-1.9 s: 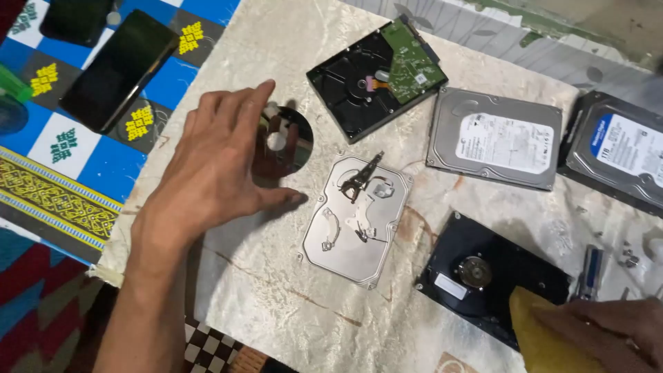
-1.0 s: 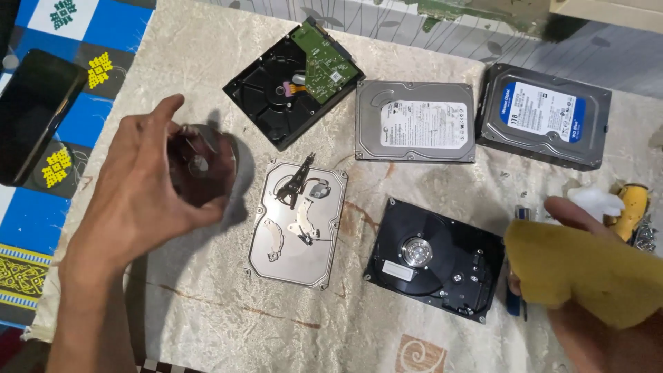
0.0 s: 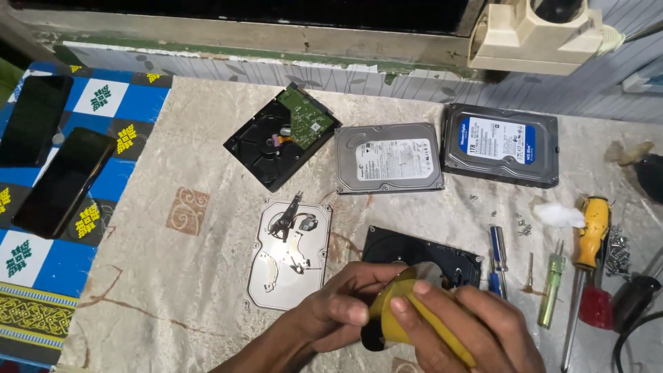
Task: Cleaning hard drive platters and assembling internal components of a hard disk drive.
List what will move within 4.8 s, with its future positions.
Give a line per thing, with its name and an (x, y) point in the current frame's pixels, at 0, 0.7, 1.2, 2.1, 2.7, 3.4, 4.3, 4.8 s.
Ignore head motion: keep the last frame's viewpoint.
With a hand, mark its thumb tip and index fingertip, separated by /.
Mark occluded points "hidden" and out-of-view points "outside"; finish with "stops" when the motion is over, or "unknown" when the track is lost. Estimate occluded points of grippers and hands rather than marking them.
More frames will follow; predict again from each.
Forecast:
round mirrored hard drive platter: (402, 300) (386, 305) (371, 274) (406, 319) (408, 335) (397, 320) (394, 298) (394, 298)
yellow sponge: (414, 319) (429, 296) (399, 330) (426, 320) (425, 305) (402, 304) (419, 302) (459, 311)
left hand: (367, 315)/(431, 291) (358, 305)/(425, 268) (321, 272)/(409, 244) (375, 305)/(425, 304) (384, 309)/(443, 293) (365, 289)/(421, 287) (350, 281)/(405, 283) (346, 286)/(425, 259)
right hand: (410, 325)/(398, 298) (430, 314)/(420, 269) (401, 346)/(385, 302) (399, 337)/(400, 290) outside/(403, 298) (384, 304)/(372, 291) (417, 305)/(407, 286) (460, 308)/(447, 270)

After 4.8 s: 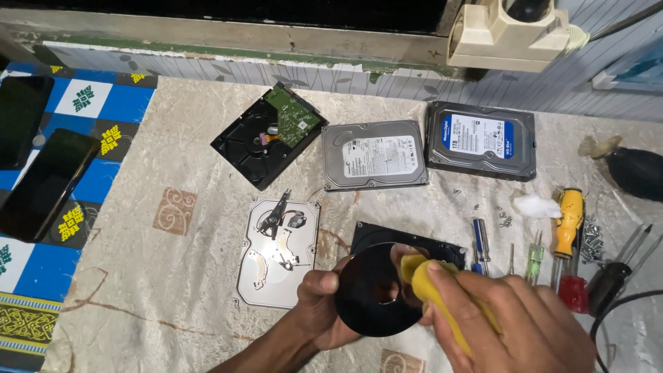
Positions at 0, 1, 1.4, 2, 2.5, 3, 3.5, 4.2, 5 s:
round mirrored hard drive platter: (383, 290) (387, 298) (384, 286) (389, 302) (386, 290) (396, 291) (405, 286) (388, 290) (394, 298)
yellow sponge: (445, 300) (493, 323) (458, 297) (462, 300) (449, 302) (453, 297) (452, 299) (458, 292) (393, 343)
left hand: (336, 280)/(413, 253) (343, 306)/(425, 257) (336, 284)/(421, 243) (343, 296)/(427, 267) (342, 272)/(404, 233) (369, 337)/(417, 240) (375, 346)/(419, 238) (361, 345)/(414, 243) (373, 367)/(421, 255)
right hand: (446, 298)/(433, 260) (480, 320)/(479, 273) (448, 284)/(447, 262) (463, 308)/(435, 279) (411, 325)/(428, 289) (417, 318)/(423, 285) (430, 313)/(424, 289) (438, 287)/(437, 277) (389, 345)/(378, 335)

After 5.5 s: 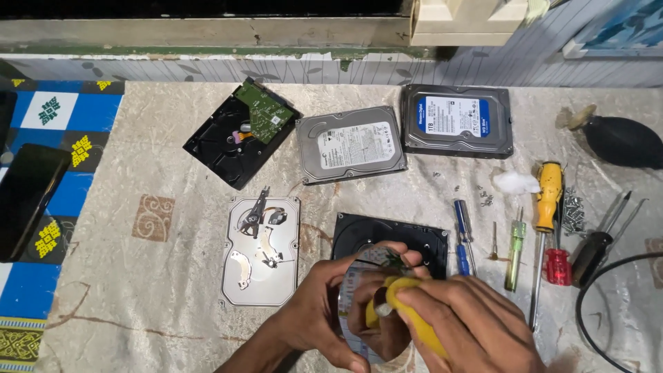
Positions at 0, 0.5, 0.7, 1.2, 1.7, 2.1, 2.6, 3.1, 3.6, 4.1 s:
round mirrored hard drive platter: (377, 304) (392, 328) (374, 307) (387, 336) (344, 294) (362, 300) (324, 251) (365, 254) (371, 254) (372, 255)
yellow sponge: (416, 313) (409, 289) (411, 312) (406, 309) (413, 309) (418, 309) (418, 360) (520, 286) (502, 279) (448, 306)
left hand: (358, 365)/(402, 248) outside/(417, 300) (354, 365)/(401, 257) outside/(410, 318) (294, 352)/(375, 242) (327, 361)/(394, 262) (308, 316)/(342, 199) (365, 307)/(371, 205) (359, 294)/(375, 212) (365, 295)/(371, 210)
right hand: (398, 299)/(395, 291) (396, 277)/(393, 264) (396, 304)/(389, 287) (385, 301)/(386, 285) (408, 370)/outside (410, 309)/(394, 280) outside/(396, 348) (502, 279)/(514, 249) (481, 269)/(495, 242) (431, 270)/(422, 263)

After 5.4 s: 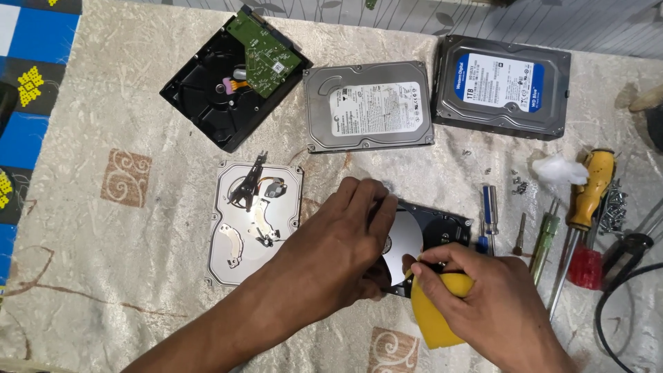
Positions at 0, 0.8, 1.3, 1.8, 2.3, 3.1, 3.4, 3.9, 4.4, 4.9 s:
round mirrored hard drive platter: (392, 246) (392, 246) (392, 247) (386, 245) (381, 244) (381, 244) (383, 244) (385, 247) (387, 248) (333, 227)
yellow sponge: (439, 308) (439, 309) (438, 309) (438, 305) (458, 307) (449, 312) (452, 313) (450, 313) (448, 315) (465, 298)
left hand: (373, 284)/(389, 205) (375, 294)/(389, 205) (373, 291)/(390, 202) (366, 300)/(395, 197) (358, 294)/(376, 203) (358, 286)/(380, 210) (372, 298)/(389, 197) (375, 297)/(389, 202) (369, 294)/(389, 222) (330, 300)/(338, 170)
right hand: (416, 271)/(424, 268) (416, 270)/(427, 265) (414, 273)/(427, 268) (411, 269)/(427, 266) (437, 265)/(438, 254) (427, 269)/(429, 252) (431, 270)/(433, 252) (425, 270)/(429, 251) (437, 267)/(437, 248) (453, 262)/(448, 249)

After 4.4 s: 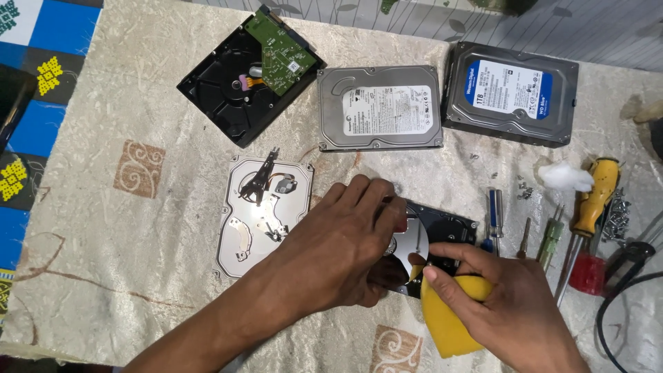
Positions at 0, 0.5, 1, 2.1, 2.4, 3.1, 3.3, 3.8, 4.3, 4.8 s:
round mirrored hard drive platter: (394, 246) (344, 220) (315, 256) (368, 306) (303, 262) (351, 239) (333, 235) (316, 234) (216, 214) (170, 192)
yellow sponge: (452, 313) (470, 297) (479, 288) (424, 307) (453, 289) (453, 277) (474, 275) (480, 267) (457, 266) (486, 250)
left hand: (374, 290)/(397, 220) (338, 293)/(352, 165) (243, 289)/(368, 221) (341, 372)/(413, 250) (265, 334)/(337, 200) (314, 294)/(381, 194) (316, 315)/(340, 180) (329, 278)/(311, 179) (233, 252)/(180, 164) (199, 229)/(145, 145)
right hand: (443, 265)/(442, 247) (458, 260)/(453, 248) (499, 246)/(475, 241) (442, 320)/(412, 285) (439, 320)/(433, 265) (511, 309)/(433, 262) (487, 310)/(465, 252) (492, 293)/(479, 238) (462, 284)/(455, 234) (478, 245)/(483, 215)

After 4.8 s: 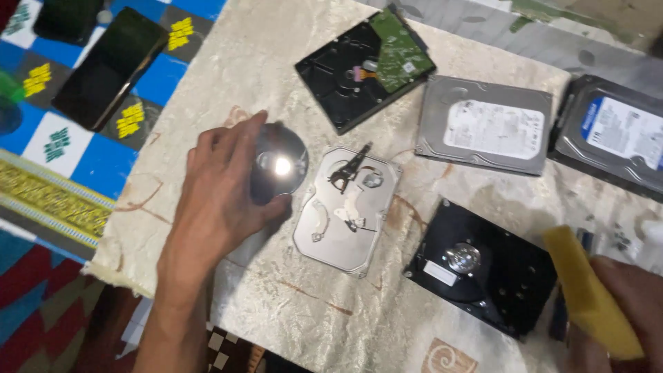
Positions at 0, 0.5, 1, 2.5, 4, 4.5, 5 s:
yellow sponge: (588, 293) outside outside outside outside stops
screwdriver with clear dark-blue handle: (583, 247) (583, 247) (583, 247) (583, 247) (571, 275) (530, 265) (526, 262)
left hand: (286, 204)/(264, 114) (288, 205)/(274, 126) (404, 279)/(405, 205) (570, 328)/(547, 320) (488, 243)/(520, 223) (452, 281)/(479, 228) (458, 280)/(464, 245)
right hand: (582, 286)/(595, 257) outside outside outside (604, 304)/(596, 297) (547, 274)/(532, 299) (549, 281)/(555, 250)

